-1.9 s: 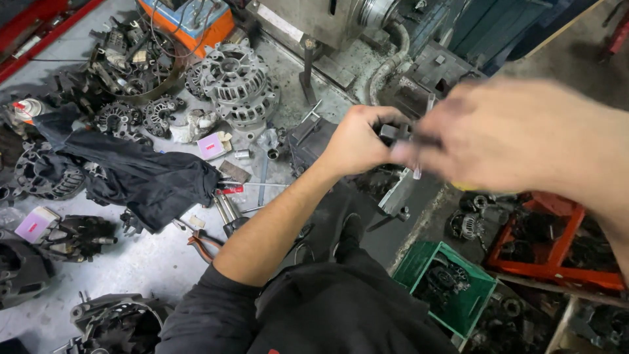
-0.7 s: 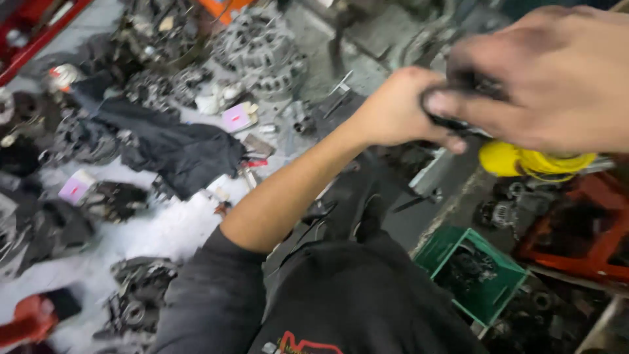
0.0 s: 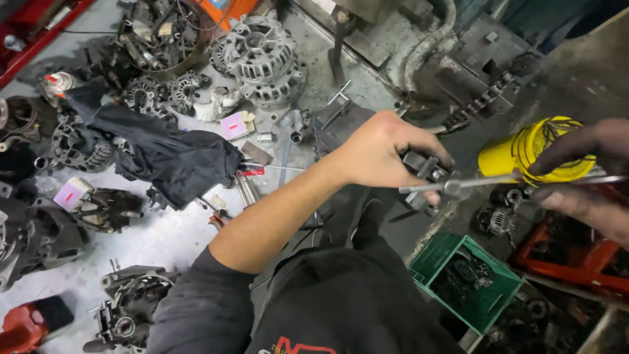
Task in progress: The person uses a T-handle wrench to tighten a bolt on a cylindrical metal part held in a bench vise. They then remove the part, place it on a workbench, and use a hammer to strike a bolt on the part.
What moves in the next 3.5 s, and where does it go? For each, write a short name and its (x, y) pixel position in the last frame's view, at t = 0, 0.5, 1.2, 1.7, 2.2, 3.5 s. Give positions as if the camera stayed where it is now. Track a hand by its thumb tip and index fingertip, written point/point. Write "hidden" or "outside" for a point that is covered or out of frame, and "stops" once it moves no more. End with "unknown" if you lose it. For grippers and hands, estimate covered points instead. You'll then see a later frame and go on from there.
metal bearing puller with T-handle: (434, 179) (431, 100) (397, 207) (421, 105) (414, 109) (436, 116)
small steel hex key: (599, 180) (544, 154) hidden hidden hidden hidden
left hand: (439, 196)/(444, 161) (458, 114)/(434, 98) (387, 227)/(398, 214) (439, 121)/(425, 94) (438, 80)/(423, 84) (437, 143)/(436, 106)
right hand: (539, 200)/(543, 172) (501, 155)/(513, 149) (423, 210)/(426, 194) (418, 150)/(431, 145) (416, 134)/(411, 126) (430, 156)/(438, 134)

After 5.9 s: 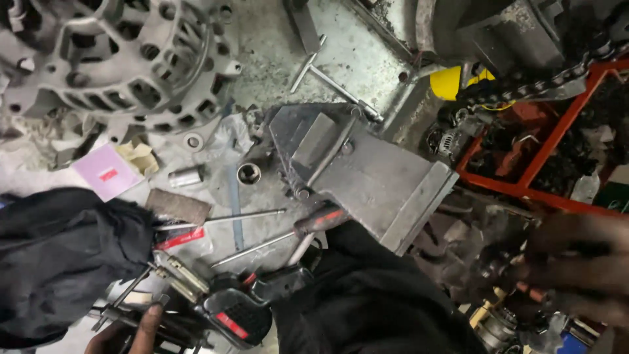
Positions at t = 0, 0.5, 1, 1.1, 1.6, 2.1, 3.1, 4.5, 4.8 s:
metal bearing puller with T-handle: (157, 325) (162, 315) (150, 339) (168, 315) stops
small steel hex key: hidden hidden hidden hidden (518, 319) (500, 231) hidden hidden (456, 249)
left hand: (154, 314)/(133, 327) (164, 308)/(134, 330) outside outside outside (465, 303)/(447, 290) (408, 286)/(404, 274) (423, 280)/(423, 259) (424, 292)/(429, 265)
right hand: (540, 286)/(521, 268) (526, 320)/(533, 284) (539, 330)/(522, 313) (548, 330)/(524, 320) (549, 319)/(557, 313) (542, 238)/(536, 239) (484, 277)/(466, 253) unknown

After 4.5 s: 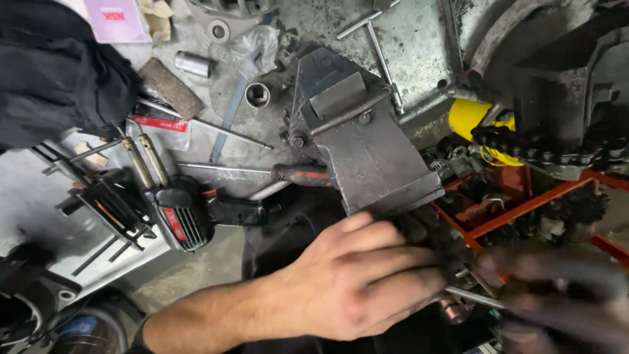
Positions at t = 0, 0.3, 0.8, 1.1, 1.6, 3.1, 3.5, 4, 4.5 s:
small steel hex key: hidden (453, 284) (445, 292) (440, 298) (430, 307) (389, 77) hidden hidden hidden
left hand: (417, 298)/(432, 276) (408, 312)/(432, 286) (405, 303)/(424, 282) (403, 305)/(420, 284) (418, 336)/(422, 314) outside outside outside outside

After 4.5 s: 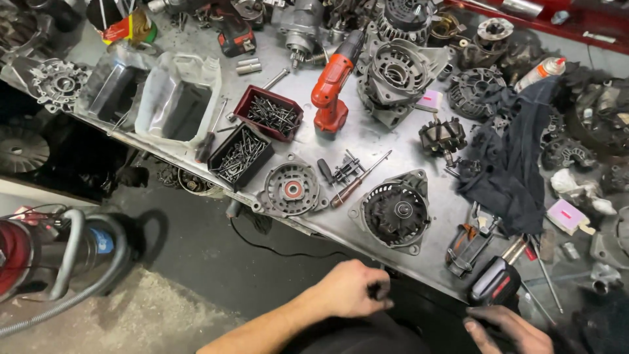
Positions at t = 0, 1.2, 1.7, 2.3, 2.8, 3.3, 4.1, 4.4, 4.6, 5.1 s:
left hand: (388, 304)/(377, 294) (361, 202)/(366, 193) (361, 245)/(376, 238) (372, 261)/(371, 250) (352, 256)/(342, 249) (383, 256)/(377, 243) (402, 232)/(398, 226) (395, 230)/(395, 225) (400, 231)/(398, 228) (401, 234)/(398, 226)

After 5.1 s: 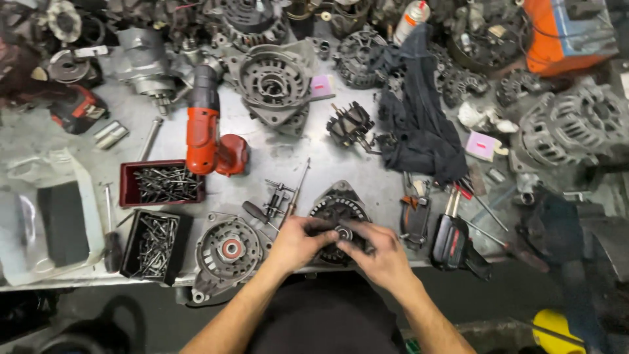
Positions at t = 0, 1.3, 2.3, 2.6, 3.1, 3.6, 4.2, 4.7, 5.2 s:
steel hammer with dark handle: (617, 194) (617, 194) (617, 194) (617, 194) (617, 194) (617, 194) (619, 200) outside outside
left hand: (335, 237)/(332, 228) (326, 265)/(317, 248) (356, 308)/(349, 294) (405, 332)/(397, 319) outside outside outside/(549, 338) outside/(530, 332) outside/(543, 332)
right hand: (342, 246)/(345, 225) (378, 263)/(383, 243) (402, 344)/(413, 336) outside outside outside outside outside outside

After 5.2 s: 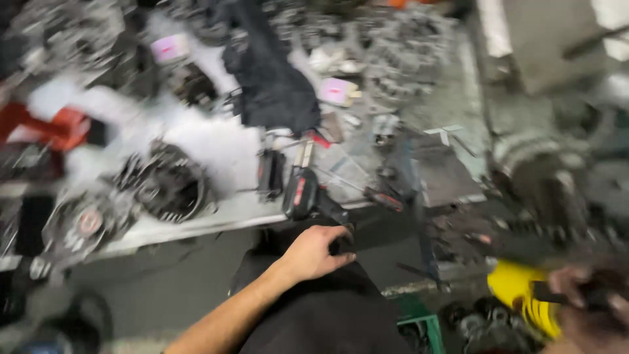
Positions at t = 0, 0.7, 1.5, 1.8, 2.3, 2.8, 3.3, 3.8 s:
steel hammer with dark handle: (580, 295) (450, 339) outside outside outside outside outside outside
long thin screwdriver: (339, 152) (339, 152) (424, 195) (485, 318) (476, 311) (472, 310) (473, 306) (464, 287)
left hand: (354, 261)/(351, 243) (350, 245)/(349, 231) (440, 279)/(466, 291) outside outside outside outside (434, 336)/(436, 331)
right hand: outside/(617, 292) (455, 349)/(442, 332) outside outside outside outside outside outside

